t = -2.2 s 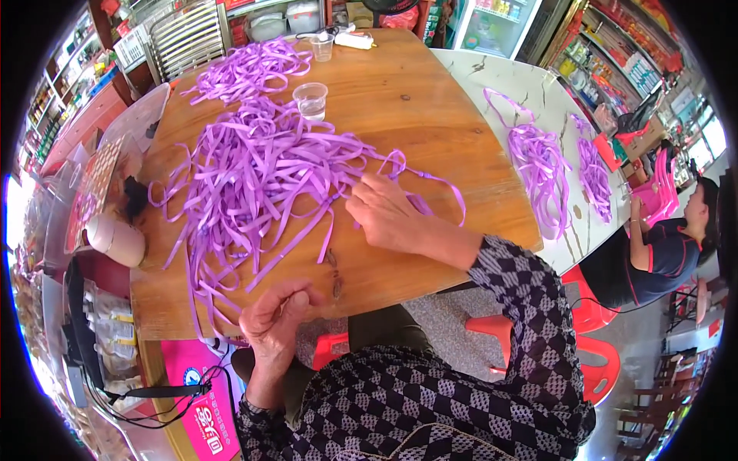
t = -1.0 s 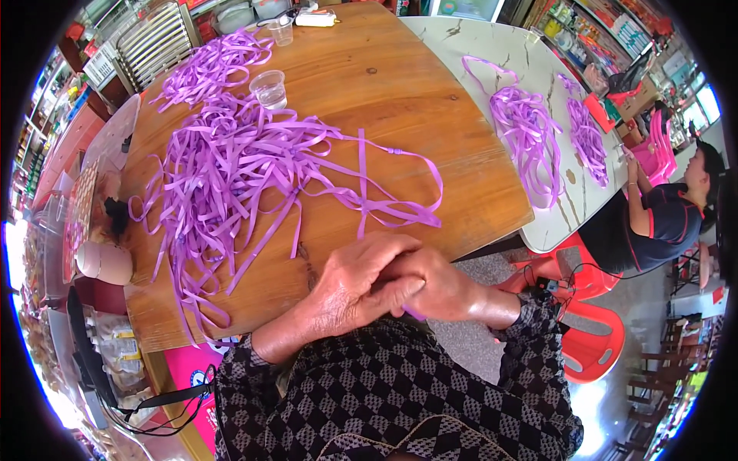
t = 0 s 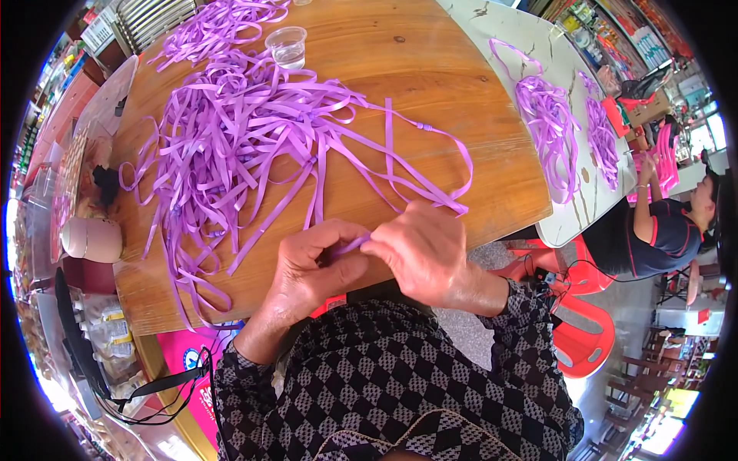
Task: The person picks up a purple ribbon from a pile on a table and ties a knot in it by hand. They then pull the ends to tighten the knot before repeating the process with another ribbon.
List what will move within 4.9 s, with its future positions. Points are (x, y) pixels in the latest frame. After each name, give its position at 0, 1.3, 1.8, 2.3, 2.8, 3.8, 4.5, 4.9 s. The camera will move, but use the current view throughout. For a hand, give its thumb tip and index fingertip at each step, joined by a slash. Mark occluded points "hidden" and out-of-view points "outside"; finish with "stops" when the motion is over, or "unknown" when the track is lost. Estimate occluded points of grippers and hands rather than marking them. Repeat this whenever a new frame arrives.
purple ribbon with small clasp beads: (352, 244) (328, 227) (326, 235) (325, 255) (329, 228) (364, 219) (332, 235) (335, 234)
left hand: (367, 254)/(368, 237) (323, 228)/(320, 226) (320, 237)/(323, 236) (317, 249)/(319, 245) (317, 223)/(323, 226) (359, 228)/(356, 214) (330, 248)/(326, 238) (331, 241)/(330, 239)
right hand: (371, 248)/(382, 241) (339, 240)/(339, 232) (333, 245)/(339, 238) (337, 251)/(337, 249) (335, 243)/(341, 222) (376, 221)/(384, 215) (344, 239)/(339, 230) (346, 239)/(346, 229)

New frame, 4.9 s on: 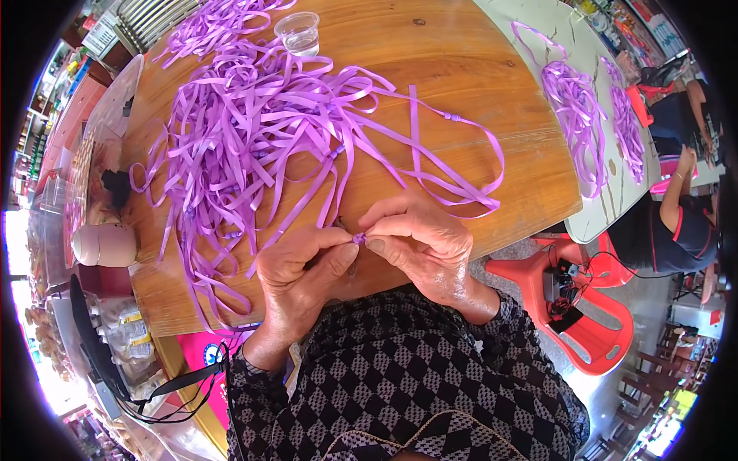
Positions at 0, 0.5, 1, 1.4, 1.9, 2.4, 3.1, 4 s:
purple ribbon with small clasp beads: (359, 239) (362, 249) (368, 252) (370, 259) (370, 264) (377, 274) (366, 271) (323, 304)
left hand: (354, 247)/(353, 243) (357, 257)/(356, 245) (359, 257)/(359, 252) (361, 260)/(357, 264) (362, 270)/(361, 268) (368, 273)/(367, 276) (354, 274)/(353, 276) (290, 301)/(298, 296)
right hand: (371, 243)/(370, 233) (373, 250)/(376, 238) (374, 255)/(374, 237) (367, 273)/(365, 248) (371, 268)/(374, 256) (371, 286)/(377, 267) (373, 296)/(380, 261) (338, 298)/(312, 241)

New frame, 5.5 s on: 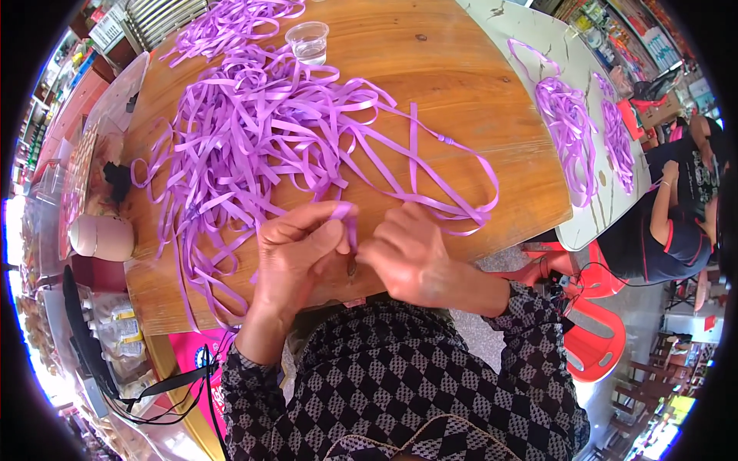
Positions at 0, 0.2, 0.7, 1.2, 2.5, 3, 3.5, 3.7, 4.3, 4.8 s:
purple ribbon with small clasp beads: (347, 219) (344, 246) (339, 242) (347, 255) (346, 240) (356, 248) (357, 247) (358, 247) (367, 250) (369, 257)
left hand: (337, 225)/(347, 214) (354, 252)/(355, 240) (350, 249)/(344, 242) (349, 250)/(346, 239) (339, 248)/(343, 248) (346, 258)/(351, 247) (353, 258)/(351, 253) (358, 255)/(354, 253) (361, 259)/(362, 252) (366, 263)/(360, 257)
right hand: (370, 250)/(375, 247) (364, 245)/(371, 237) (358, 237)/(354, 230) (357, 237)/(354, 247) (360, 253)/(364, 237) (364, 249)/(369, 239) (366, 248)/(372, 242) (366, 252)/(372, 246) (373, 254)/(381, 247) (373, 263)/(381, 251)

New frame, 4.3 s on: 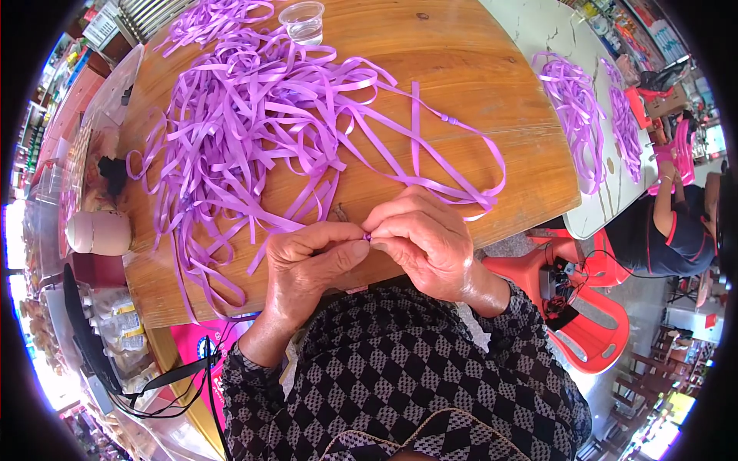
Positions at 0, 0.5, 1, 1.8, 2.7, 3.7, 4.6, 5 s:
purple ribbon with small clasp beads: (367, 236) (369, 244) (372, 245) (388, 256) (383, 276) (371, 271) (337, 258) (339, 262)
left hand: (360, 246)/(362, 239) (365, 250)/(359, 244) (364, 249)/(362, 244) (371, 263)/(371, 257) (369, 270)/(370, 267) (364, 271)/(366, 266) (392, 294)/(397, 288) (411, 300)/(412, 294)
right hand: (373, 240)/(381, 233) (373, 250)/(381, 238) (373, 259)/(370, 229) (388, 254)/(391, 250) (375, 277)/(388, 267) (380, 277)/(384, 265) (411, 291)/(409, 282) (448, 289)/(446, 278)

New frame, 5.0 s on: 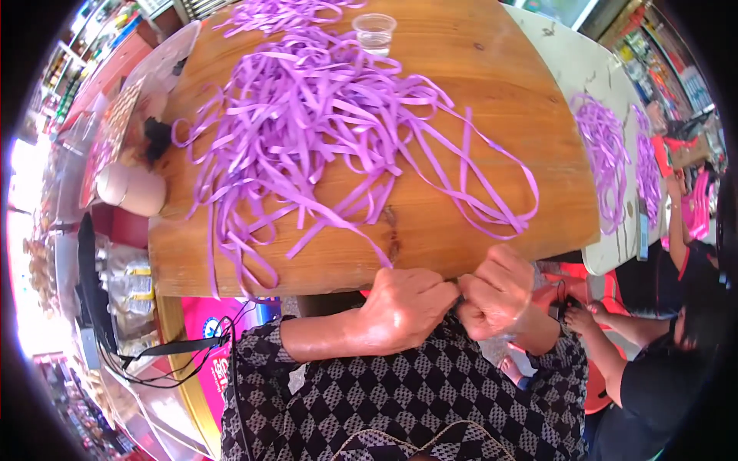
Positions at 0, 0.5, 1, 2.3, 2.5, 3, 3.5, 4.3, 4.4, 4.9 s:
purple ribbon with small clasp beads: (383, 258) (392, 195) (452, 190) (420, 189) (422, 189) (448, 194) (426, 193) (393, 199) (390, 202) (386, 218)
left hand: (444, 303)/(447, 295) (300, 218)/(297, 209) (394, 247)/(396, 241) (167, 211)/(172, 227) (168, 208)/(171, 223) (169, 215)/(175, 220) (171, 212)/(181, 210) (195, 210)/(197, 198) (195, 210)/(197, 197) (180, 214)/(184, 191)
right hand: (477, 298)/(478, 286) (596, 180)/(592, 167) (397, 258)/(394, 222) (599, 185)/(595, 182) (600, 185)/(587, 176) (591, 188)/(589, 185) (593, 188)/(584, 181) (606, 194)/(601, 191) (610, 198)/(606, 194) (632, 214)/(628, 207)

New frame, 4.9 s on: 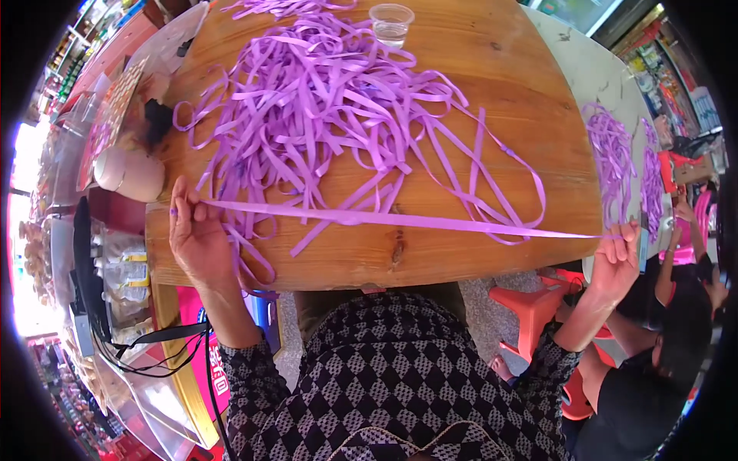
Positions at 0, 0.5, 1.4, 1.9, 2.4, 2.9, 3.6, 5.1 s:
purple ribbon with small clasp beads: (394, 220) (417, 220) (427, 257) (417, 253) (421, 276) (409, 268) (412, 267) (411, 276)
left hand: (178, 203)/(182, 179) (173, 201)/(182, 202) (258, 194)/(268, 211) (410, 254)/(396, 260) (411, 264)/(407, 265) (404, 266)/(399, 265) (404, 268)/(402, 263) (406, 282)/(407, 277)
right hand: (636, 230)/(634, 223) (618, 219)/(613, 209) (579, 203)/(569, 201) (423, 249)/(423, 246) (434, 263)/(433, 257) (422, 273)/(428, 269) (418, 269)/(426, 260) (414, 283)/(425, 270)

